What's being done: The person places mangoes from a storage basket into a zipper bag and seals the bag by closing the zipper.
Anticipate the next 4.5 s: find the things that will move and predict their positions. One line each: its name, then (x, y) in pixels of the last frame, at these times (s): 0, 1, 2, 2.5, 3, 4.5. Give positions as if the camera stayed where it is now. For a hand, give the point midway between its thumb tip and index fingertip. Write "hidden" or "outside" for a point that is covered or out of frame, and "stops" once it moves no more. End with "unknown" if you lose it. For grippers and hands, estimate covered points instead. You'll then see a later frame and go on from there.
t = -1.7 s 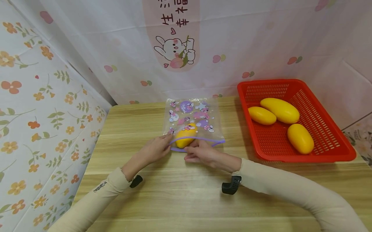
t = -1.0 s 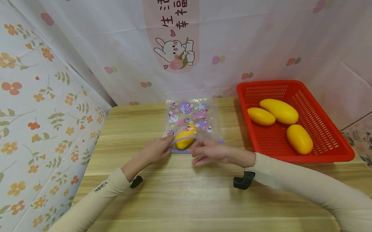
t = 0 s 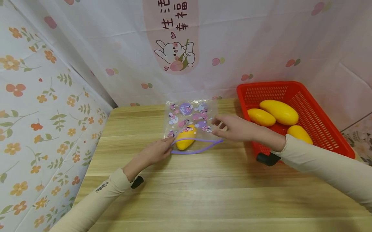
right hand: (215, 130) (245, 114) (261, 113) (263, 113) (261, 113) (257, 117)

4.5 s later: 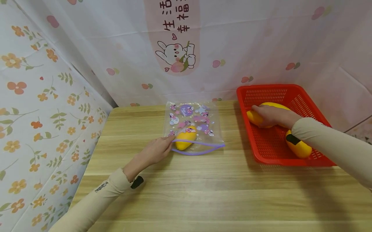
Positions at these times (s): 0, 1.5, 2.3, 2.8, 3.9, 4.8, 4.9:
small yellow mango: (259, 119) (261, 121) (268, 114) (271, 111) (264, 110) (251, 115) (249, 116)
right hand: (257, 119) (262, 122) (270, 116) (273, 114) (266, 112) (252, 116) (251, 117)

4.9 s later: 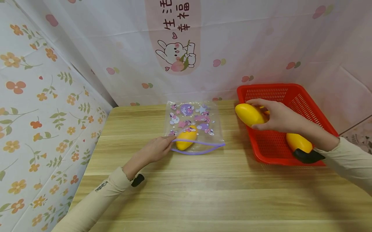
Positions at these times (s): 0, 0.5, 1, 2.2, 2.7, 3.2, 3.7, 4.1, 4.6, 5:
small yellow mango: (251, 115) (242, 118) (236, 120) (223, 132) (215, 140) (210, 147) (204, 152) (202, 157) stops
right hand: (252, 116) (244, 119) (238, 121) (224, 133) (216, 141) (210, 148) (205, 154) (203, 158) (202, 161) (200, 161)

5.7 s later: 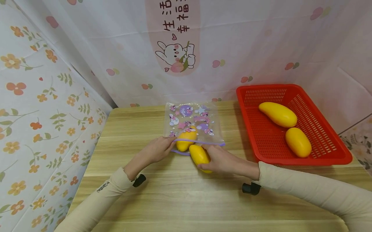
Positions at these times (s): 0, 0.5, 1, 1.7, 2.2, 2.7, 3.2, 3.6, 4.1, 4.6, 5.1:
yellow mango: (187, 139) (187, 139) (187, 139) (186, 137) (186, 135) (187, 133) (188, 131) (188, 131) (189, 127) (190, 123) (192, 121)
small yellow mango: (201, 159) (198, 161) (195, 159) (194, 158) (193, 156) (191, 154) (190, 152) (189, 151) (187, 147) (187, 143) (187, 141)
right hand: (200, 160) (196, 159) (196, 156) (196, 155) (195, 153) (194, 151) (193, 149) (191, 151) (189, 147) (189, 143) (188, 142)

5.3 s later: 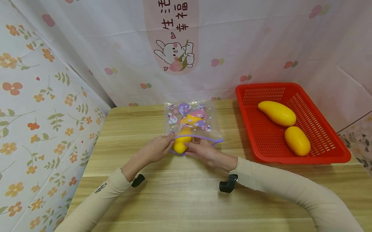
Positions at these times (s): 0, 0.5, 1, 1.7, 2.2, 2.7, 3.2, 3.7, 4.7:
right hand: (188, 142) (191, 144) (192, 148) (194, 154) (201, 150) (209, 140) (221, 131) (228, 127) (249, 108)

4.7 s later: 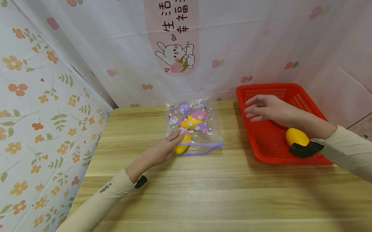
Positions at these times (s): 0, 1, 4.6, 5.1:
plump yellow mango: (298, 141) (298, 141) (303, 132) (301, 127)
right hand: (249, 109) (276, 101) (298, 128) (297, 124)

